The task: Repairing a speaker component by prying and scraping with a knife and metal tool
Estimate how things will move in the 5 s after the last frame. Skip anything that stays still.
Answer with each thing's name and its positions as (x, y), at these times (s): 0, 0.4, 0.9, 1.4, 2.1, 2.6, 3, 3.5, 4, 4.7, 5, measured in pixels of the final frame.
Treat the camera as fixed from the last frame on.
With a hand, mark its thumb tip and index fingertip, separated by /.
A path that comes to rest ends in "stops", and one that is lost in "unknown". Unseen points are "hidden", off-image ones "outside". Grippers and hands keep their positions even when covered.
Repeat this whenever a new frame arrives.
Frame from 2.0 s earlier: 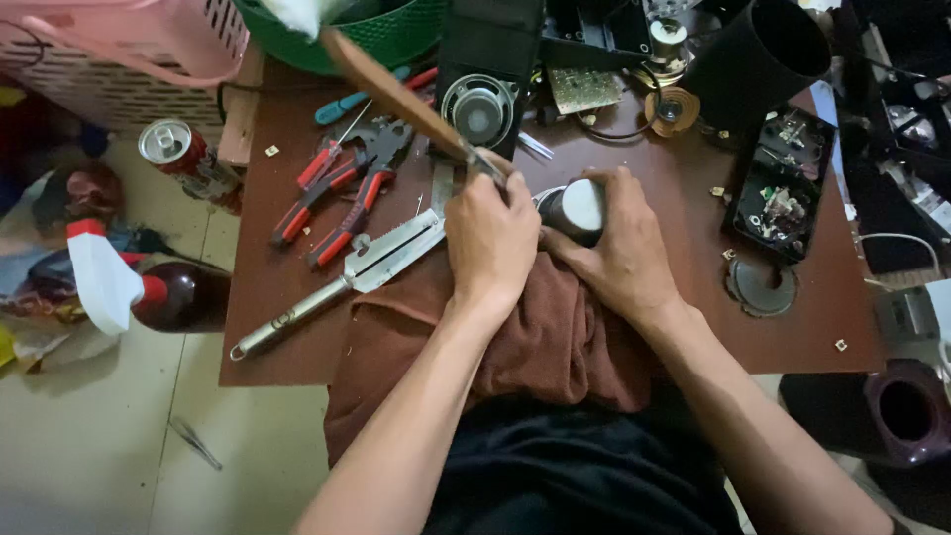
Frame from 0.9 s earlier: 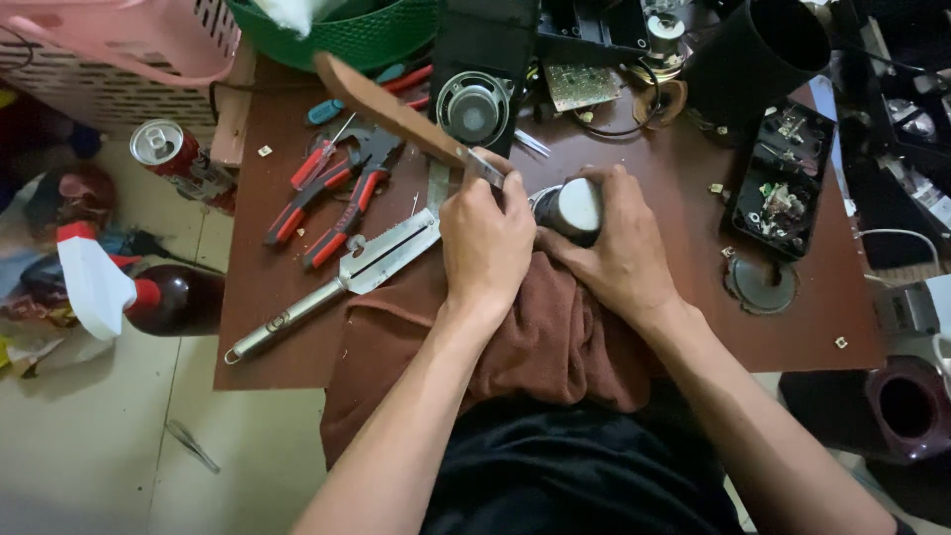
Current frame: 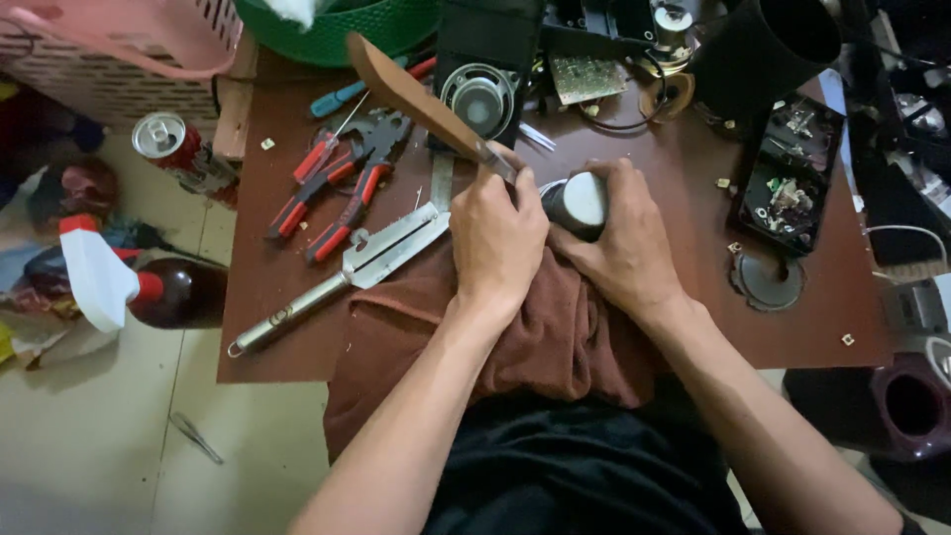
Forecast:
wooden-handled knife: (458, 132) (465, 137) (453, 143) (439, 127) (446, 108) (460, 134) (471, 136) (468, 140) (477, 134) (470, 114) (471, 115)
left hand: (526, 170)/(523, 167) (527, 167)/(522, 169) (517, 170)/(518, 170) (528, 175)/(525, 169) (517, 175)/(516, 171) (524, 182)/(533, 174) (534, 187)/(537, 188) (533, 185)/(536, 190) (530, 181)/(534, 180) stops

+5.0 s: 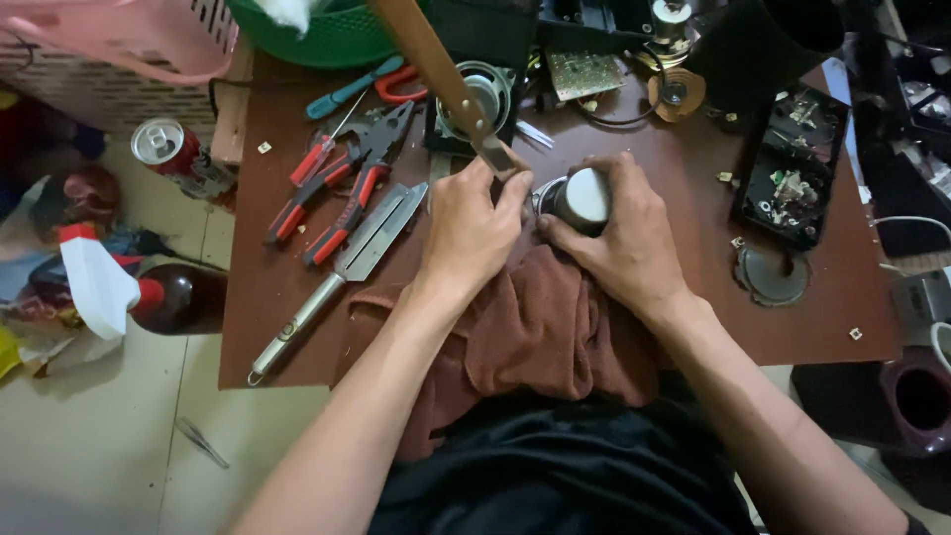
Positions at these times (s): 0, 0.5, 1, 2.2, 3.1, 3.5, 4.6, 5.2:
wooden-handled knife: (467, 114) (473, 118) (480, 135) (460, 129) (430, 114) (456, 123) (452, 108) (447, 111)
small speaker driver with silver magnet cap: (580, 199) (578, 200) (578, 200) (580, 199) (599, 203) stops
right hand: (548, 225)/(586, 172) (547, 225)/(585, 170) (545, 227)/(585, 170) (548, 225)/(587, 171) (557, 221)/(611, 177) stops

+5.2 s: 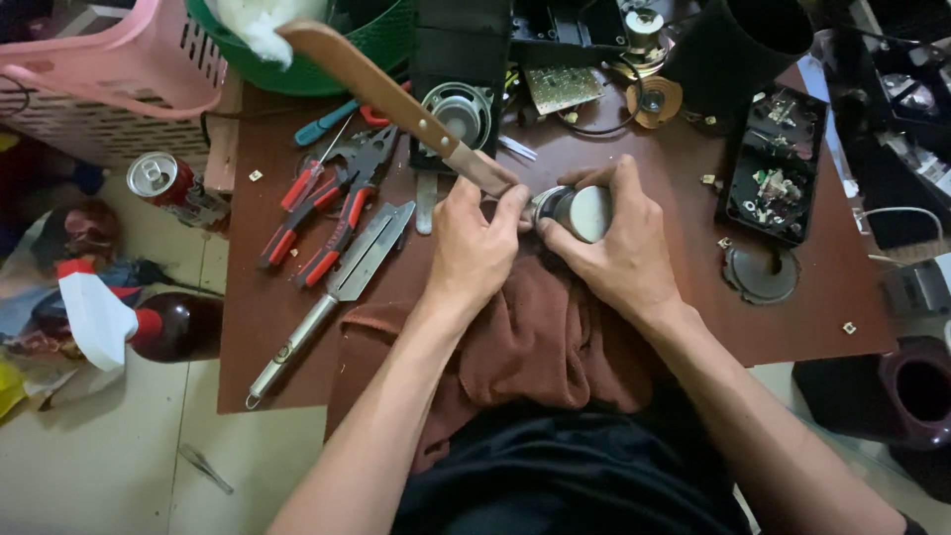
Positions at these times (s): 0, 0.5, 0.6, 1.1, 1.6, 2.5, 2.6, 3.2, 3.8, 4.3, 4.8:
wooden-handled knife: (428, 129) (425, 131) (420, 132) (424, 132) (434, 130) (454, 125) (446, 121) (443, 128) (433, 122) (439, 116) (440, 116)

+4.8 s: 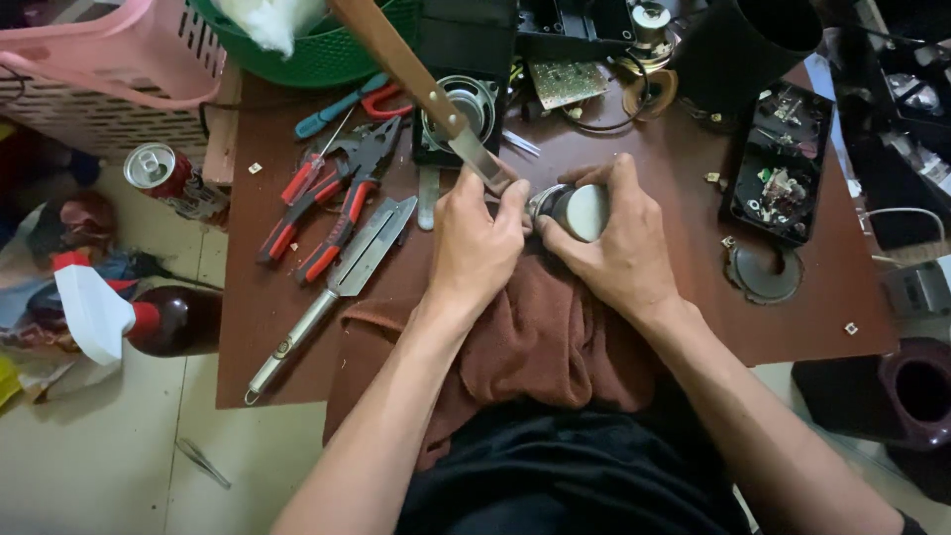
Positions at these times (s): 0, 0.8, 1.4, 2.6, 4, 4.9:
wooden-handled knife: (443, 111) (430, 120) (394, 191) (492, 211) stops
stainless steel peeler: (334, 288) (334, 288) (334, 288) (319, 312) (433, 160) (291, 199)
small speaker driver with silver magnet cap: (576, 211) (578, 211) (578, 214) (582, 216) (586, 232) (589, 226)
left hand: (518, 186)/(513, 183) (513, 179)/(507, 175) (494, 196)/(501, 231) (391, 272)/(385, 270) (505, 167)/(511, 163) (373, 166)/(358, 177)
right hand: (544, 222)/(587, 186) (543, 222)/(588, 185) (544, 226)/(586, 187) (549, 228)/(587, 186) (582, 188)/(592, 192) (460, 276)/(461, 267)

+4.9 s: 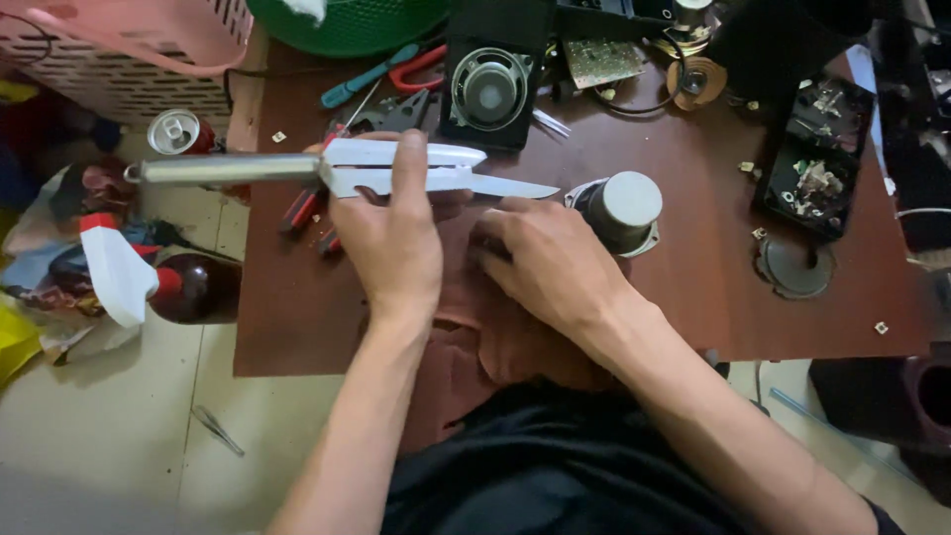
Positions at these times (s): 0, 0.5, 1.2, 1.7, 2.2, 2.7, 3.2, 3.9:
stainless steel peeler: (324, 166) (373, 170) (381, 163) (385, 163) (386, 162) (386, 162) (389, 157) (480, 143)
small speaker driver with silver magnet cap: (621, 211) (621, 211) (606, 194) (608, 199) (610, 193) (609, 197) (607, 198) (615, 200)
left hand: (409, 136)/(391, 147) (459, 150)/(446, 157) (459, 163)/(459, 165) (458, 166)/(459, 165) (462, 166)/(462, 167) (465, 163)/(463, 167) (469, 166)/(464, 165) (547, 166)/(530, 159)
right hand: (486, 256)/(487, 247) (487, 261)/(500, 258) (580, 197)/(591, 190) (579, 205)/(586, 194) (587, 196)/(593, 188) (584, 207)/(591, 195) (566, 218)/(576, 211) (579, 218)/(622, 163)

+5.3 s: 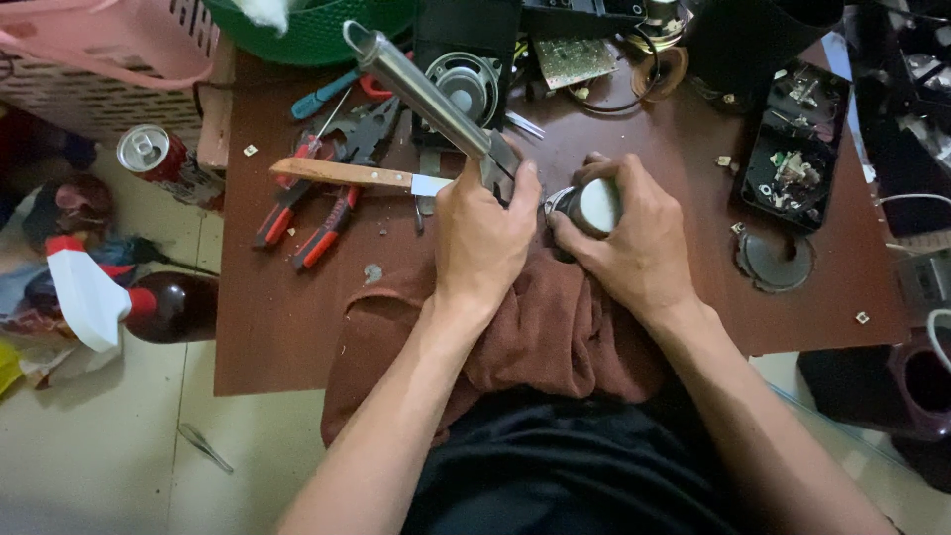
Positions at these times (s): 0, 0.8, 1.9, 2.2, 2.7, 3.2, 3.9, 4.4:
left hand: (525, 165)/(513, 157) (518, 172)/(512, 174) (531, 165)/(518, 153) (529, 164)/(516, 156) (537, 174)/(529, 173) (529, 162)/(521, 158) stops

